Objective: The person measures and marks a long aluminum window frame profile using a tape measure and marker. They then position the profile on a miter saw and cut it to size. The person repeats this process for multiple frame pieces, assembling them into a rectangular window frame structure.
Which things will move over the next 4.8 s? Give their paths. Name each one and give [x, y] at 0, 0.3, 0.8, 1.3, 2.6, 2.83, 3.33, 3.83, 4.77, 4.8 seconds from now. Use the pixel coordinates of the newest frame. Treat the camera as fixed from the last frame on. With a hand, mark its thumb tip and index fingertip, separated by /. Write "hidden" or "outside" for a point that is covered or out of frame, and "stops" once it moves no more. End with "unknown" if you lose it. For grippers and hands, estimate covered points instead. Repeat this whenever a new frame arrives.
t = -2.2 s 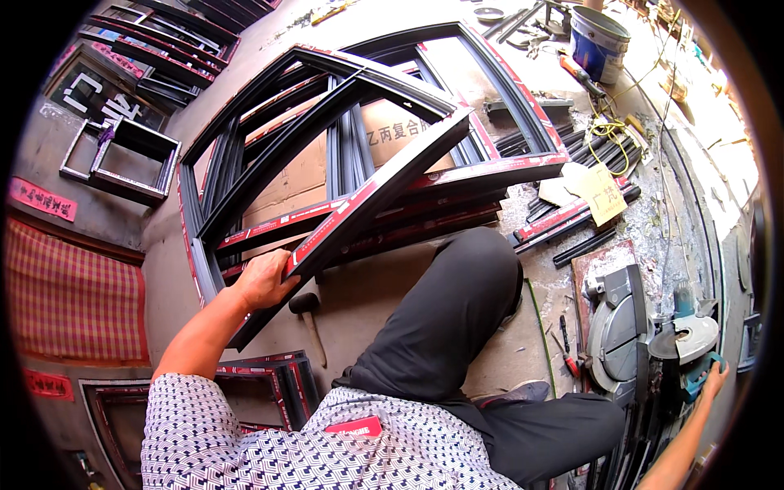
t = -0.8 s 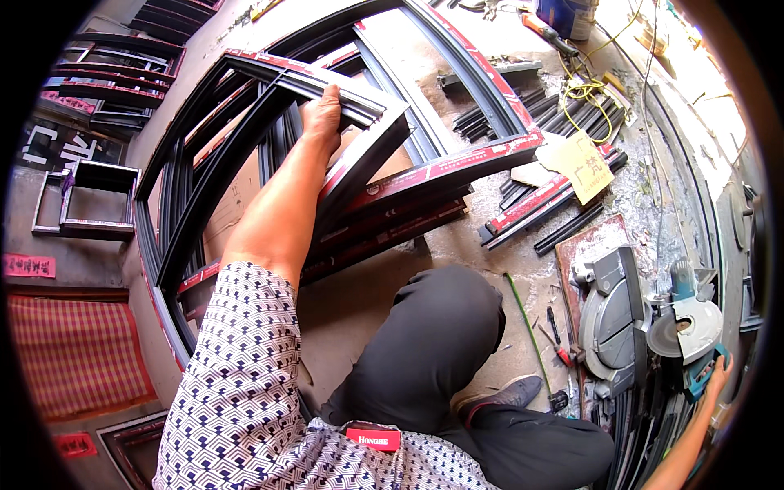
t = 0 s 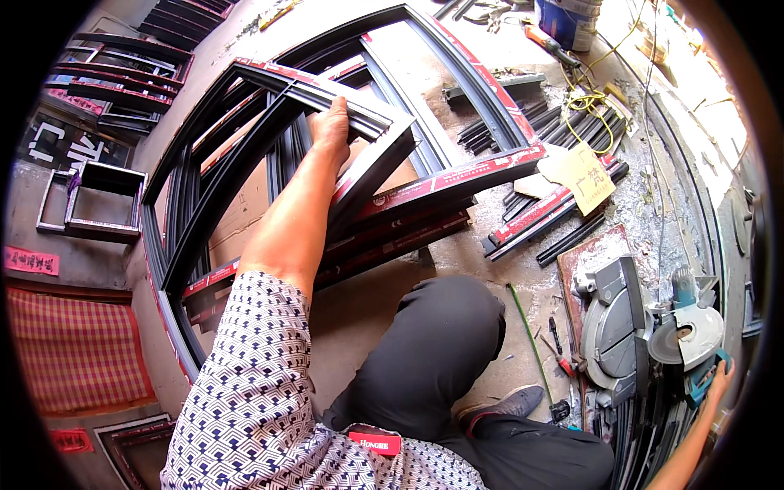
short dark aluminum profile with red film: [339, 110] [342, 85] [586, 147] [599, 257] [611, 283] [613, 287] stops
miter saw with teal handle: [693, 339] [685, 340] [689, 336] [689, 338] [683, 355] [682, 355] [681, 357] [678, 357] [658, 368] [658, 368]
left hand: [338, 94]/[345, 99] [346, 67]/[351, 79] [600, 146]/[584, 156] [609, 258]/[600, 269] [595, 246]/[606, 242] [604, 256]/[602, 244] [611, 262]/[600, 241] stops
right hand: [725, 356]/[730, 354] [719, 359]/[725, 356] [722, 355]/[728, 353] [722, 356]/[728, 350] [726, 356]/[730, 347] [727, 355]/[730, 347] [727, 355]/[729, 349] [721, 363]/[725, 357] [679, 396]/[692, 395] [679, 397]/[691, 395]

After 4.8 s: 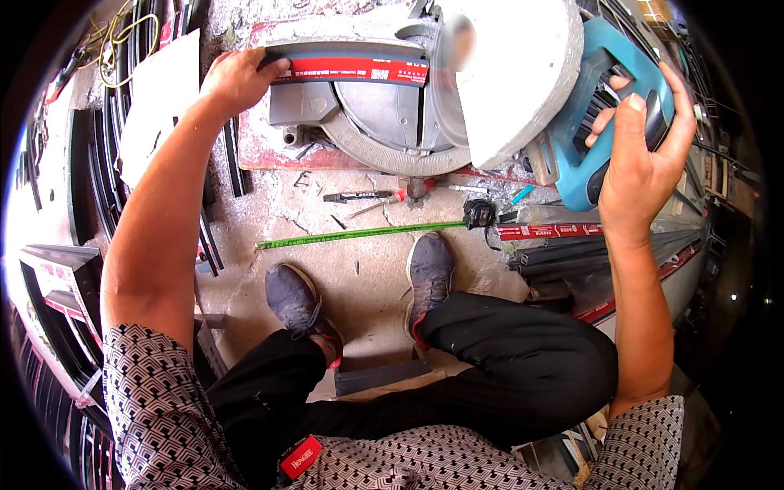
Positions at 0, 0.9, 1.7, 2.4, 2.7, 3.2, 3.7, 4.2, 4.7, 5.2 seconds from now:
right hand: [631, 95]/[650, 65] [614, 113]/[646, 85] [613, 118]/[643, 90] [628, 92]/[650, 65] [629, 92]/[650, 64] [628, 92]/[649, 64] [630, 91]/[648, 63] [629, 86]/[648, 60] [628, 93]/[649, 67] [621, 102]/[647, 74]

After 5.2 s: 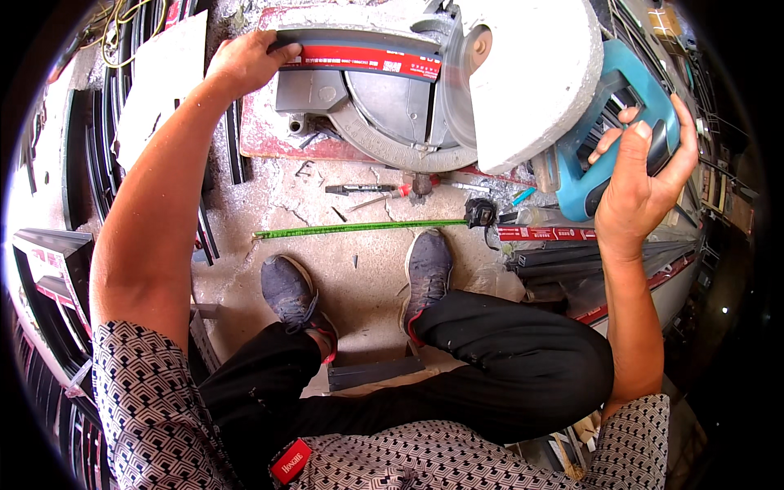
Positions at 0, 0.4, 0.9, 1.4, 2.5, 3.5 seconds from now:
right hand: [636, 121]/[663, 96] [633, 124]/[664, 99] [638, 120]/[664, 95] [635, 127]/[659, 101] [622, 134]/[657, 110] [610, 147]/[649, 124]

